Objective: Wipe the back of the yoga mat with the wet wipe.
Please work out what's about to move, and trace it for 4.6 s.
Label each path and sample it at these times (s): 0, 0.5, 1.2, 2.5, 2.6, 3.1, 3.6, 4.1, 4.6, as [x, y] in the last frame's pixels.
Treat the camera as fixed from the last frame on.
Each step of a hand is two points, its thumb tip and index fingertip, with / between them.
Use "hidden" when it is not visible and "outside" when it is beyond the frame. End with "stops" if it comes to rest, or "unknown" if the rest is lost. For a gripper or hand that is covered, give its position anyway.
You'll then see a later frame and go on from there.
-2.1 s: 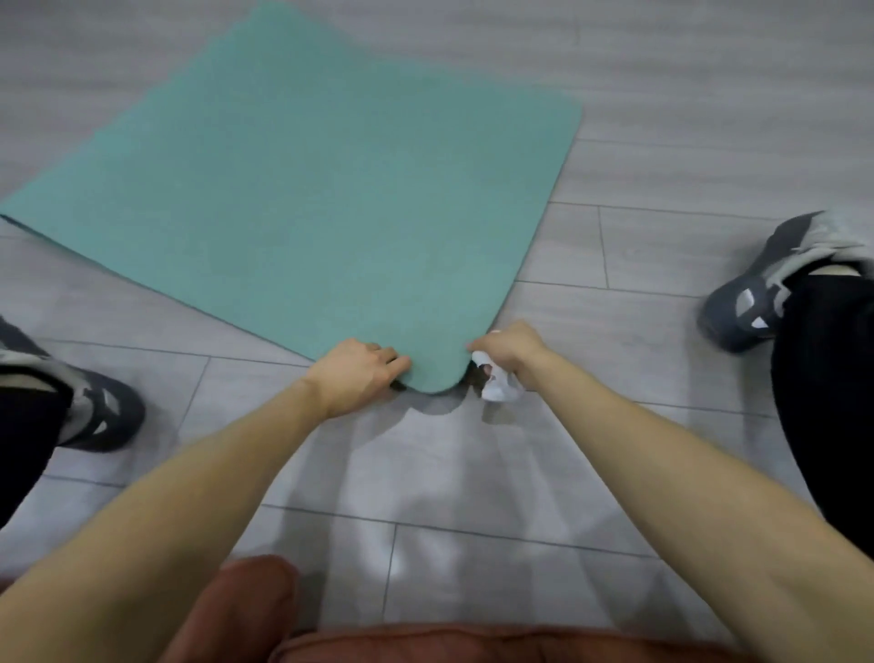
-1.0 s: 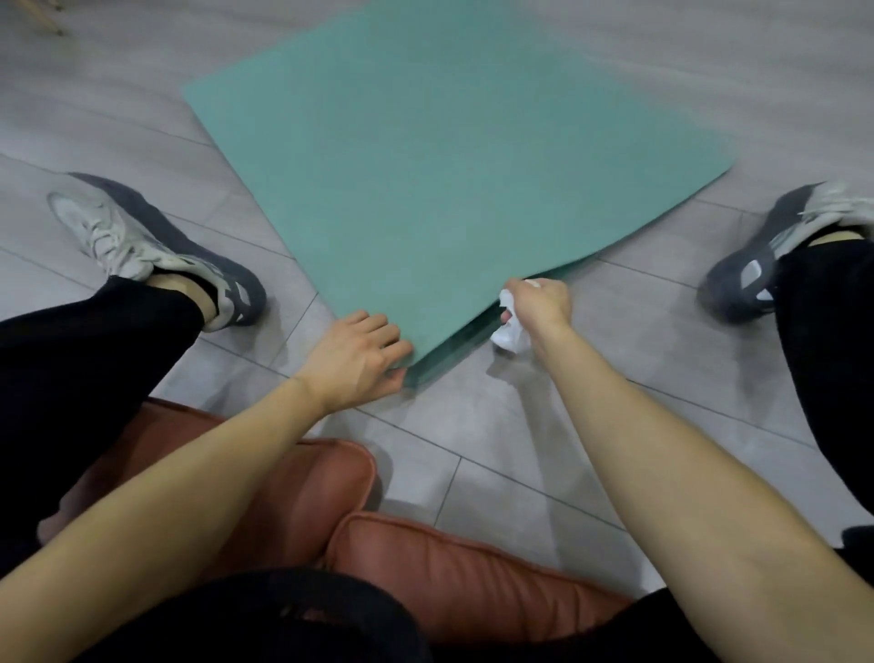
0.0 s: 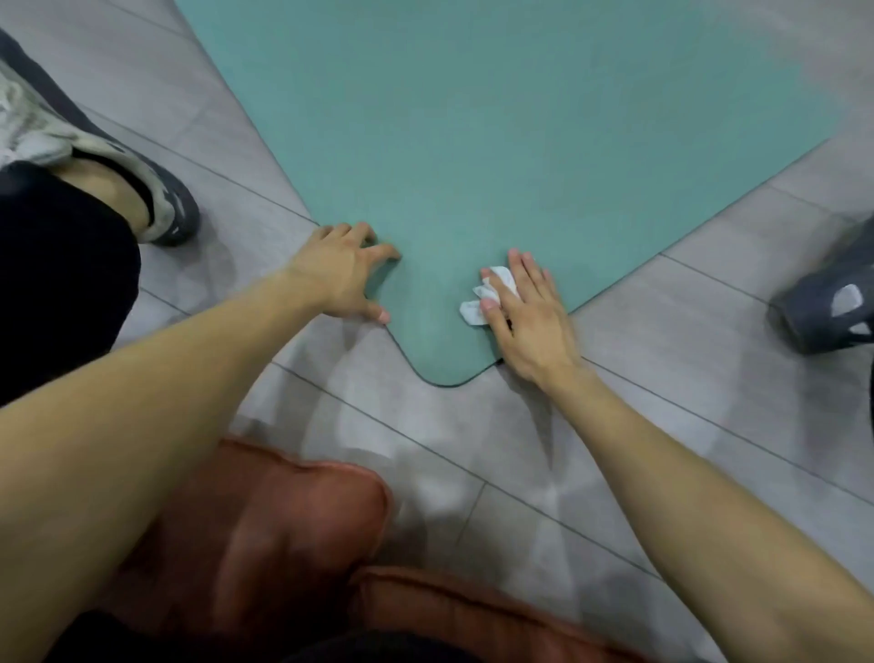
white wet wipe: [486, 295] [440, 351] [476, 290] [426, 254] [411, 261] [435, 241] [368, 313] [409, 229] [535, 196]
left hand: [394, 322]/[395, 252] [392, 331]/[397, 255] [393, 332]/[401, 258] [389, 288]/[380, 189] [381, 276]/[377, 187] [364, 257]/[376, 189] [357, 256]/[374, 192] [336, 238]/[374, 193] [369, 247]/[370, 201]
right hand: [490, 299]/[491, 270] [446, 362]/[435, 332] [471, 303]/[467, 268] [433, 256]/[431, 220] [419, 265]/[420, 229] [443, 243]/[444, 212] [380, 311]/[359, 278] [416, 235]/[414, 204] [540, 200]/[539, 197]

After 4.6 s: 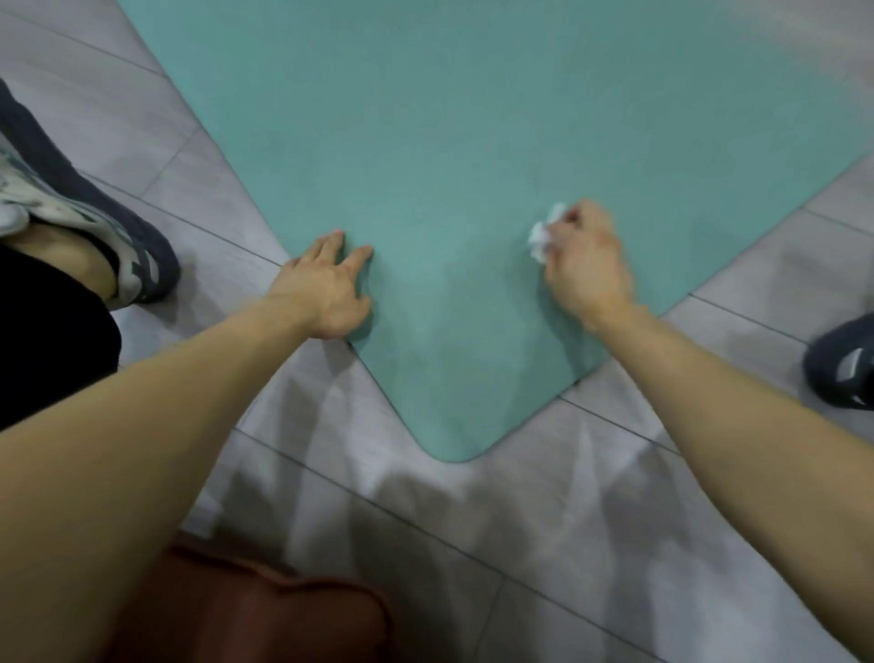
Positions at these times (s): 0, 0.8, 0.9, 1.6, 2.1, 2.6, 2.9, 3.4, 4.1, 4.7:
green yoga mat: [485, 144] [507, 138] [504, 127] [505, 184] [455, 202] stops
white wet wipe: [545, 235] [576, 293] [566, 297] [436, 365] [393, 365] [424, 306] [487, 276] [428, 330] [377, 352] [370, 355]
left hand: [362, 298]/[361, 245] [464, 429]/[477, 406] [441, 427]/[456, 400] [359, 433]/[339, 357] [341, 445]/[319, 332] [375, 469]/[339, 373] [379, 484]/[374, 401] [359, 478]/[355, 440] [283, 469]/[264, 374] [295, 467]/[280, 352]
right hand: [552, 241]/[549, 236] [589, 306]/[578, 286] [580, 311]/[567, 293] [452, 369]/[440, 347] [414, 361]/[391, 351] [440, 320]/[431, 315] [503, 288]/[498, 277] [452, 343]/[438, 332] [395, 356]/[390, 345] [393, 363]/[386, 354]

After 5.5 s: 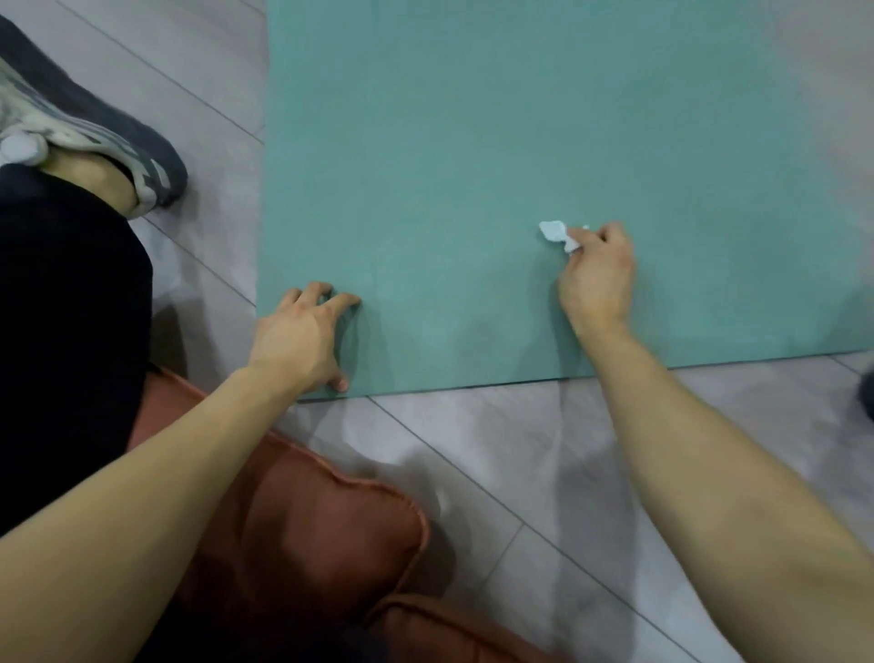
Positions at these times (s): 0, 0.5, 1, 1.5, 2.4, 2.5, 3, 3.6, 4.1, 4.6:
white wet wipe: [561, 235] [552, 250] [559, 260] [498, 297] [528, 303] [479, 386] [510, 382] [683, 262] [655, 284] [607, 372]
left hand: [355, 394]/[358, 294] [355, 397]/[359, 299] [350, 401]/[354, 304] [350, 402]/[353, 305] [457, 367]/[493, 241] [456, 369]/[490, 244] [456, 373]/[493, 248] [450, 373]/[531, 250] [502, 364]/[551, 267] [586, 351]/[652, 242]
right hand: [582, 252]/[572, 236] [568, 257]/[562, 247] [571, 275]/[557, 259] [500, 303]/[509, 273] [548, 314]/[538, 279] [503, 377]/[467, 347] [522, 381]/[493, 355] [696, 290]/[684, 254] [675, 310]/[668, 268] [629, 365]/[605, 329]

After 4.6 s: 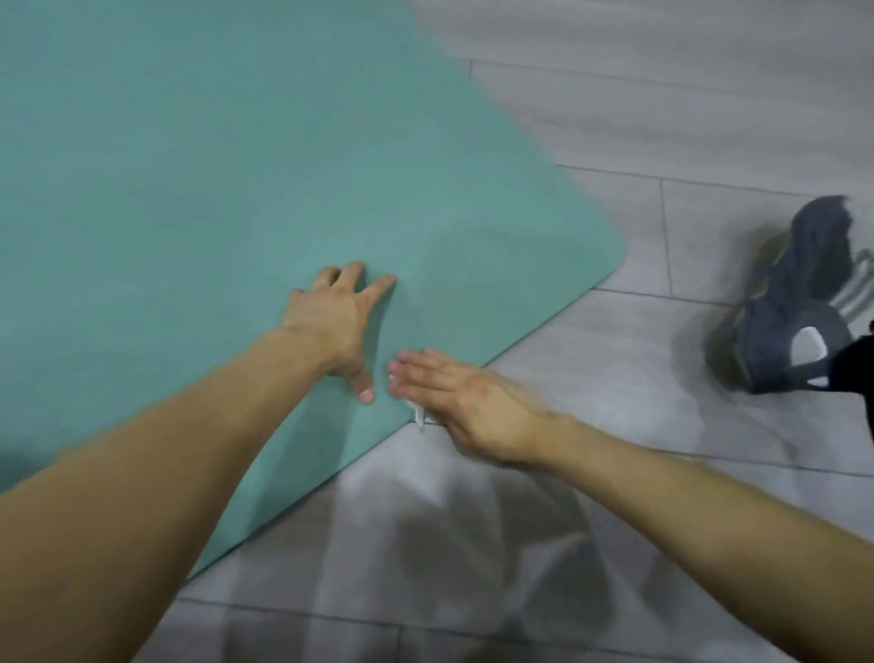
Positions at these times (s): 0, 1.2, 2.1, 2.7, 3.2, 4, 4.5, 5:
white wet wipe: [418, 413] [635, 198] [480, 296] [480, 271] [496, 259] [536, 259] [575, 250] [592, 245]
left hand: [381, 408]/[395, 266] [377, 415]/[394, 280] [374, 415]/[389, 285] [412, 377]/[397, 277] [460, 335]/[470, 213] [461, 335]/[474, 213] [462, 333]/[475, 210] [460, 329]/[446, 231]
right hand: [435, 393]/[394, 372] [648, 224]/[641, 185] [504, 319]/[476, 298] [506, 284]/[478, 257] [514, 265]/[486, 252] [566, 283]/[532, 255] [600, 274]/[574, 246] [614, 284]/[594, 245]

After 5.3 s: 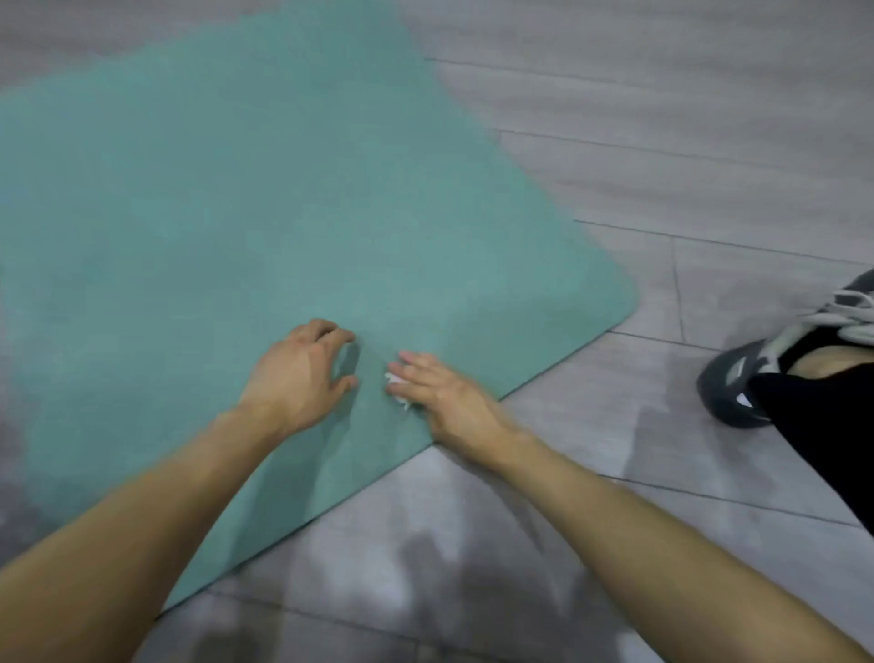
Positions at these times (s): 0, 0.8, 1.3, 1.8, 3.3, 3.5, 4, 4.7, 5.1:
green yoga mat: [266, 267] [283, 254] [317, 261] stops
white wet wipe: [397, 388] [148, 414] [46, 517] [51, 449] [48, 398] [32, 468] [41, 547] [140, 327] [111, 443]
left hand: [359, 382]/[349, 335] [109, 578]/[61, 546] [35, 632]/[45, 571] [68, 569]/outside [66, 573]/[0, 486] [59, 575]/outside [56, 578]/outside [78, 583]/[65, 460] [81, 580]/[69, 458]
right hand: [421, 398]/[392, 384] [163, 416]/[157, 402] [51, 519]/[71, 513] [63, 450]/[62, 451] [49, 399]/[75, 391] [51, 468]/[61, 470] [60, 539]/[60, 542] [142, 327]/[150, 328] [126, 433]/[126, 439]

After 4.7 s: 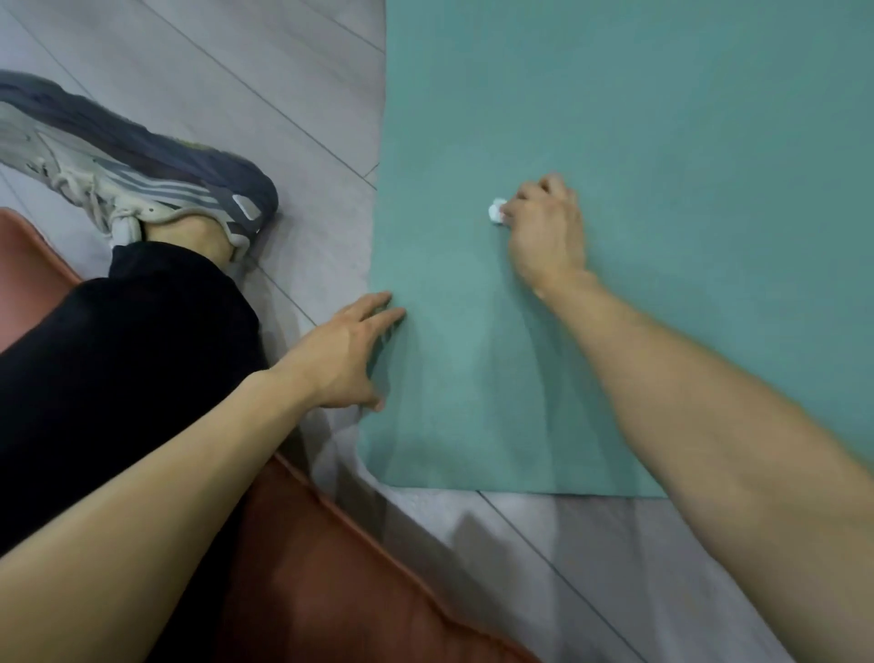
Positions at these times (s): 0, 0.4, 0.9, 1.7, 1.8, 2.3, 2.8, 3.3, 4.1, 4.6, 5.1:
white wet wipe: [498, 212] [452, 312] [524, 250] [538, 271] [540, 267] [518, 291] [527, 304] [530, 282] [511, 326] [563, 280] [639, 264]
left hand: [386, 413]/[402, 303] [387, 411]/[404, 303] [387, 412]/[404, 304] [472, 393]/[454, 272] [471, 396]/[455, 275] [474, 398]/[453, 277] [475, 398]/[456, 276] [473, 396]/[455, 275] [475, 395]/[456, 272] [472, 393]/[454, 270] [562, 389]/[565, 243]
right hand: [505, 213]/[501, 216] [472, 311]/[458, 313] [536, 251]/[533, 257] [558, 294]/[531, 265] [565, 274]/[545, 266] [521, 304]/[517, 281] [537, 309]/[528, 311] [548, 292]/[539, 290] [522, 329]/[518, 329] [560, 288]/[569, 286] [651, 268]/[638, 276]

